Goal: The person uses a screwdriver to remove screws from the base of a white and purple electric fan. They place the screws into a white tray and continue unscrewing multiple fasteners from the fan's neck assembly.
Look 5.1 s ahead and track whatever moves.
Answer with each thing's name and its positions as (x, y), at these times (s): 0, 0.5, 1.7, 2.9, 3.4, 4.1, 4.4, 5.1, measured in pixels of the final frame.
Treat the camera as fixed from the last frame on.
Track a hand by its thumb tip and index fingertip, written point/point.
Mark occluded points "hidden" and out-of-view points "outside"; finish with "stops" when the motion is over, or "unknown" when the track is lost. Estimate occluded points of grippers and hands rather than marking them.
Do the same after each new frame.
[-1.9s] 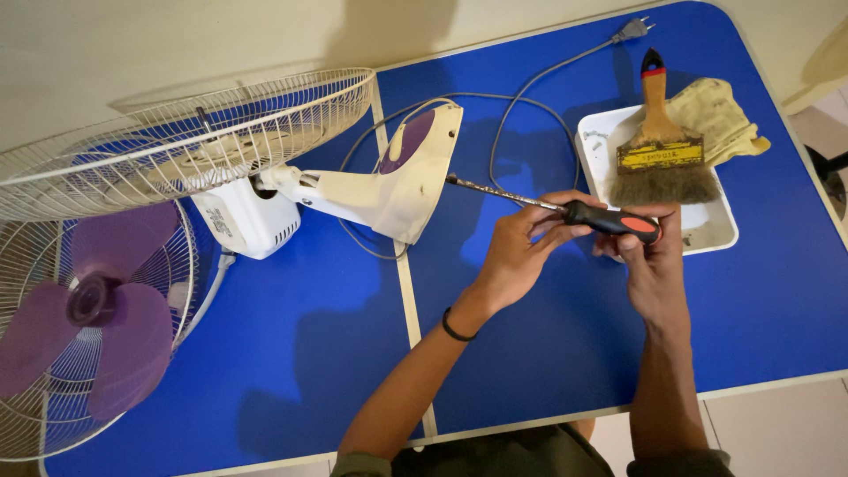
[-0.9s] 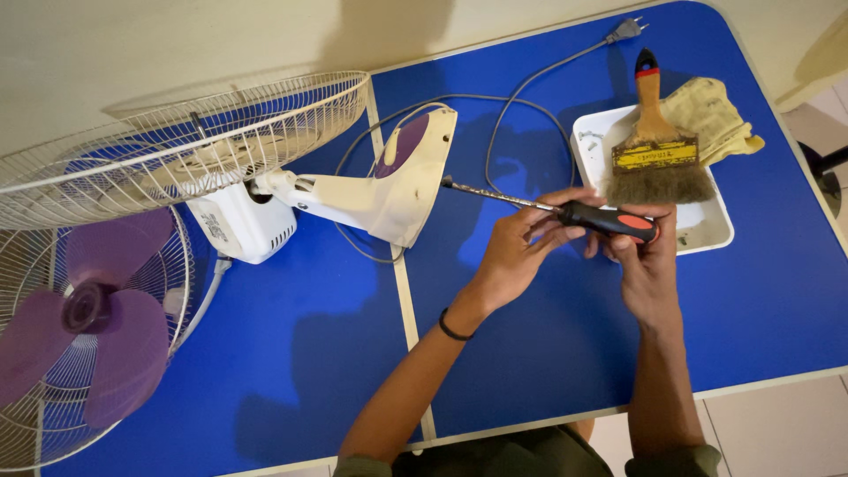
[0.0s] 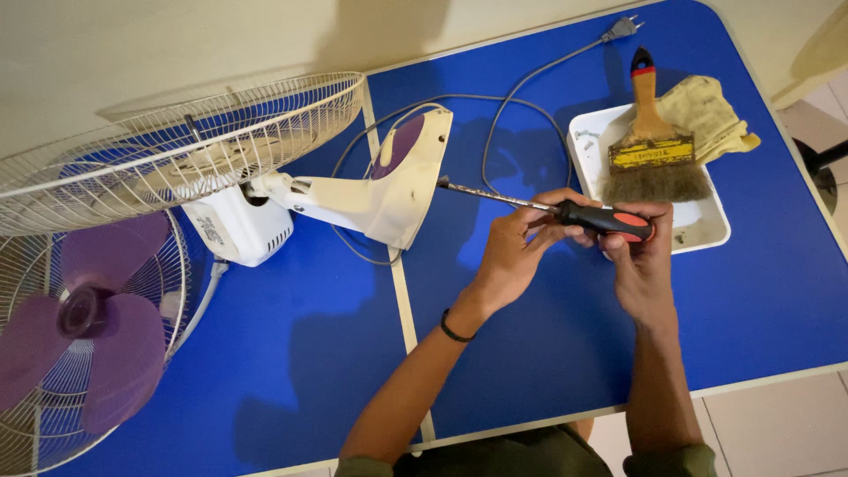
black and red screwdriver: (564, 212) (564, 214) (559, 218) (559, 215) (559, 215) (557, 221) (555, 239) (534, 265)
left hand: (581, 228)/(589, 206) (581, 233)/(590, 197) (579, 234)/(583, 206) (581, 231)/(581, 204) (581, 231)/(580, 203) (581, 238)/(584, 210) (572, 253)/(568, 235) (571, 258)/(548, 247)
right hand: (608, 231)/(626, 209) (609, 235)/(631, 213) (600, 237)/(624, 213) (600, 242)/(618, 218) (601, 239)/(618, 219) (600, 242)/(620, 218) (590, 273)/(607, 248) (563, 281)/(578, 257)

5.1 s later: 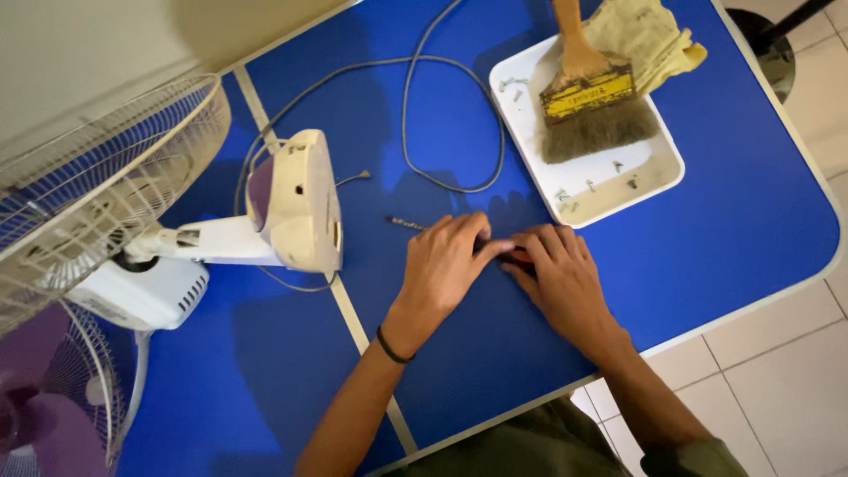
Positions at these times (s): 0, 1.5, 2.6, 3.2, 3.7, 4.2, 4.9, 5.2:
small metal screw: hidden (549, 199) (371, 275) (341, 258) (335, 257) (340, 258) stops
left hand: (507, 244)/(481, 236) (545, 204)/(541, 192) (366, 272)/(371, 269) (333, 281)/(311, 278) (462, 337)/(483, 311) (460, 345)/(474, 329) (345, 295)/(346, 278) (329, 286)/(296, 276)
right hand: (505, 268)/(515, 240) (554, 208)/(564, 195) (377, 284)/(377, 266) (348, 264)/(347, 253) (340, 262)/(345, 252) (342, 261)/(342, 251) (348, 255)/(348, 244) (345, 254)/(346, 246)

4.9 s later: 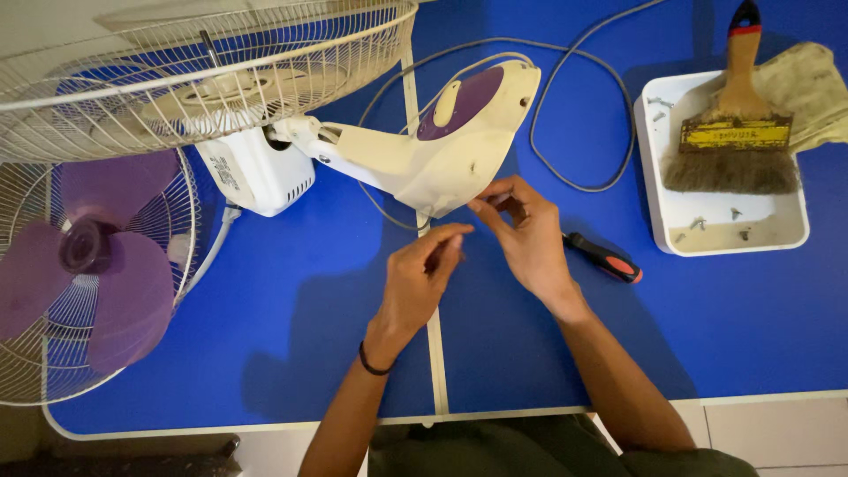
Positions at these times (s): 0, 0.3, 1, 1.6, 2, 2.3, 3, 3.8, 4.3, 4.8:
left hand: (462, 243)/(468, 227) (452, 229)/(430, 208) (450, 213)/(416, 181) (448, 213)/(417, 175) (441, 217)/(408, 168) (440, 217)/(410, 169) (444, 217)/(410, 169) (445, 226)/(413, 189) (498, 264)/(516, 249) (497, 243)/(505, 223)
right hand: (473, 207)/(477, 197) (471, 205)/(474, 198) (465, 208)/(464, 198) (466, 206)/(468, 200) (465, 202)/(469, 196) (464, 204)/(466, 195) (464, 203)/(466, 200) (472, 206)/(467, 202) (546, 234)/(557, 203) (566, 247)/(568, 228)

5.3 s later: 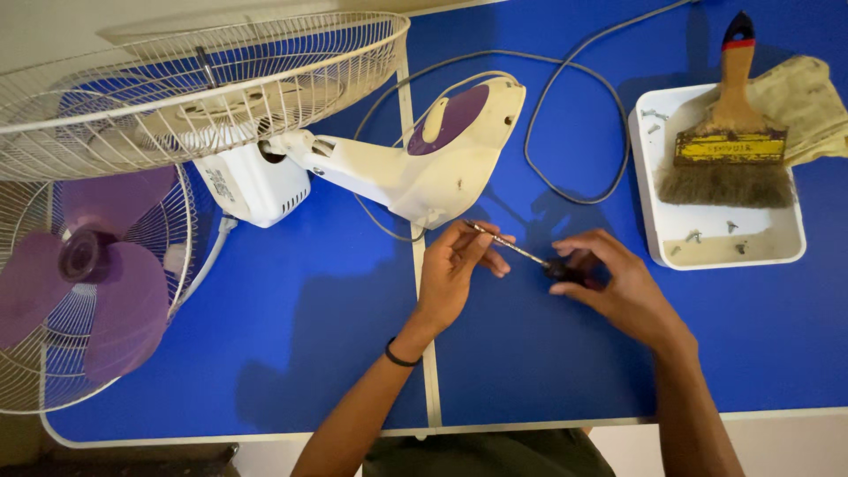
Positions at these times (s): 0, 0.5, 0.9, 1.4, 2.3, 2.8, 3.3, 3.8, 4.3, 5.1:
black and red screwdriver: (550, 266) (545, 269) (546, 265) (545, 263) (551, 259) (556, 257) stops
left hand: (485, 234)/(495, 230) (485, 235)/(494, 231) (483, 233)/(493, 227) (481, 232)/(492, 227) (480, 232)/(492, 227) (479, 227)/(492, 225) (479, 226)/(495, 224) (508, 241)/(520, 222) (507, 235)/(515, 228) (521, 243)/(526, 231)
right hand: (556, 290)/(559, 251) (564, 296)/(572, 273) (564, 291)/(572, 265) (565, 289)/(571, 265) (572, 286)/(581, 260) (580, 281)/(590, 255) (590, 270)/(591, 251) (599, 259)/(588, 247) (595, 287)/(607, 254) (611, 283)/(615, 257)

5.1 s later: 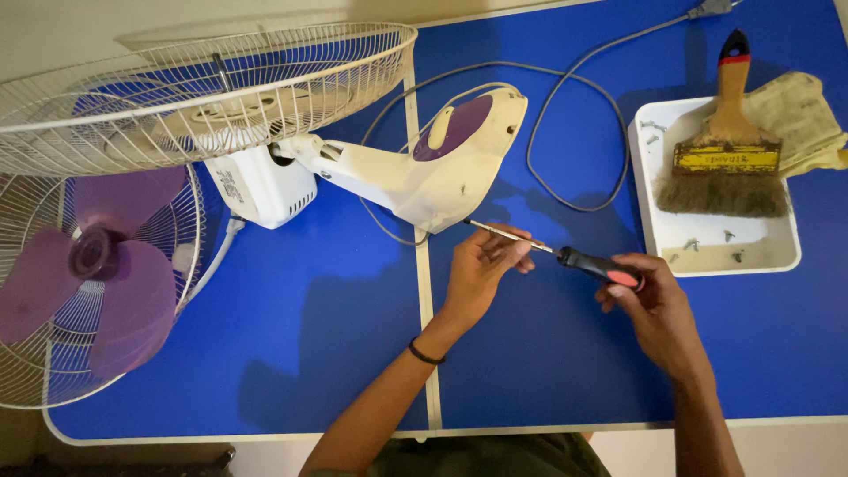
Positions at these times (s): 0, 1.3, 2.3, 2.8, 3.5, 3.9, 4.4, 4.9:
small metal screw: (466, 221) (454, 217) stops

